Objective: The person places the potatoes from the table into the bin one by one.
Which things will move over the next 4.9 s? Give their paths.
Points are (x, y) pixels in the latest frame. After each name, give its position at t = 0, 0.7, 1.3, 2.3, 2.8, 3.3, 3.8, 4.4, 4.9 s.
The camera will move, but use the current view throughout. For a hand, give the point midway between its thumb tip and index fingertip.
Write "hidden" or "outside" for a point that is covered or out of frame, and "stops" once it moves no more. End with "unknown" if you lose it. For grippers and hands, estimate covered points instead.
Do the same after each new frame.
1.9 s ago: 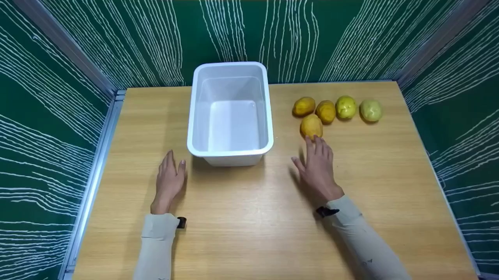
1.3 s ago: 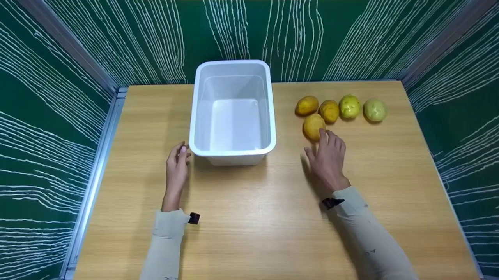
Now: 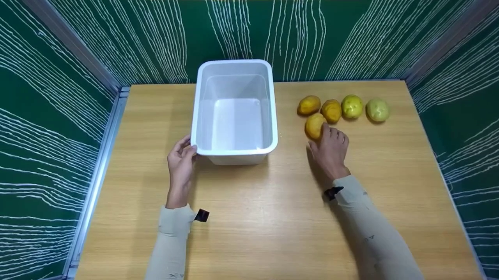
large yellow potato: (316, 126) (314, 126) (314, 126) (312, 114) (309, 108) (303, 101) (293, 97) (278, 95) (264, 99)
right hand: (327, 131) (328, 128) (328, 127) (326, 115) (323, 110) (317, 104) (308, 99) (292, 96) (278, 99)

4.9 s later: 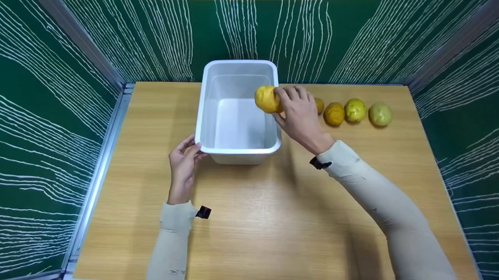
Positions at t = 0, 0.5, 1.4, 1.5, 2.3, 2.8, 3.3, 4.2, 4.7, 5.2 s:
large yellow potato: (269, 100) (261, 102) (253, 117) (253, 119) (252, 126) (252, 131) (250, 133) (249, 134) (249, 138) (249, 141)
right hand: (283, 100) (274, 102) (264, 114) (263, 116) (262, 124) (262, 129) (260, 131) (260, 131) (260, 136) (259, 136)

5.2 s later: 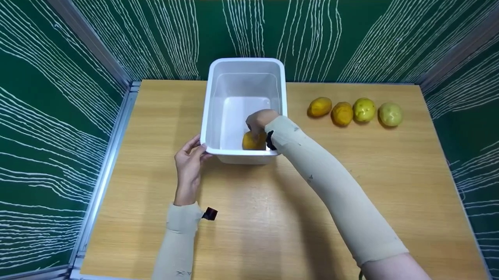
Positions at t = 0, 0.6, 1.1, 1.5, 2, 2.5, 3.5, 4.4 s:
right hand: (265, 135) (255, 125) (262, 115) (273, 106) (298, 92) (320, 100) (332, 105) (331, 109)

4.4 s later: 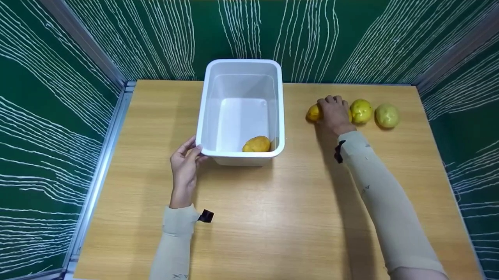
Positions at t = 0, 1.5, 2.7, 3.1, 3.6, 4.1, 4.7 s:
small yellow-brown potato: (317, 113) (285, 69) (248, 93) (245, 100) (244, 107) (248, 116) (253, 124)
right hand: (328, 110) (295, 68) (259, 93) (257, 101) (254, 107) (258, 116) (265, 122)

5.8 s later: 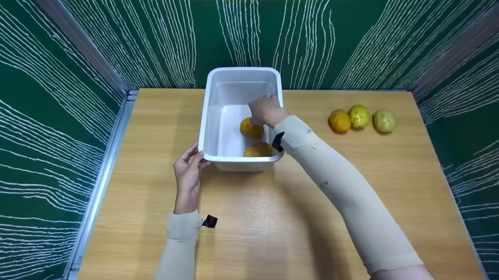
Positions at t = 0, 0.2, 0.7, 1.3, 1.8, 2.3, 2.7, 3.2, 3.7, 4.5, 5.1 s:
round yellow-brown potato: (339, 121) (339, 121) (339, 121) (339, 121) (339, 121) (339, 121) (337, 119) (337, 119) (337, 120) (333, 111) (321, 96)
right hand: (263, 118) (265, 110) (282, 94) (311, 97) (330, 105) (344, 113) (348, 117) (347, 119) (347, 119) (343, 109) (330, 94)

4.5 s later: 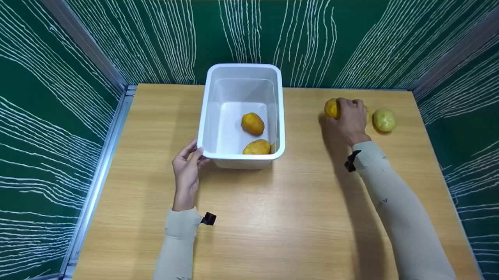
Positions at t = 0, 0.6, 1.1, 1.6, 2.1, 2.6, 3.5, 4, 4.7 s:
round yellow-brown potato: (334, 109) (322, 94) (312, 85) (300, 76) (285, 73) (268, 76) (255, 83) (250, 88) (248, 95)
right hand: (343, 108) (331, 92) (321, 83) (309, 74) (293, 71) (276, 75) (263, 83) (260, 89) (258, 94)

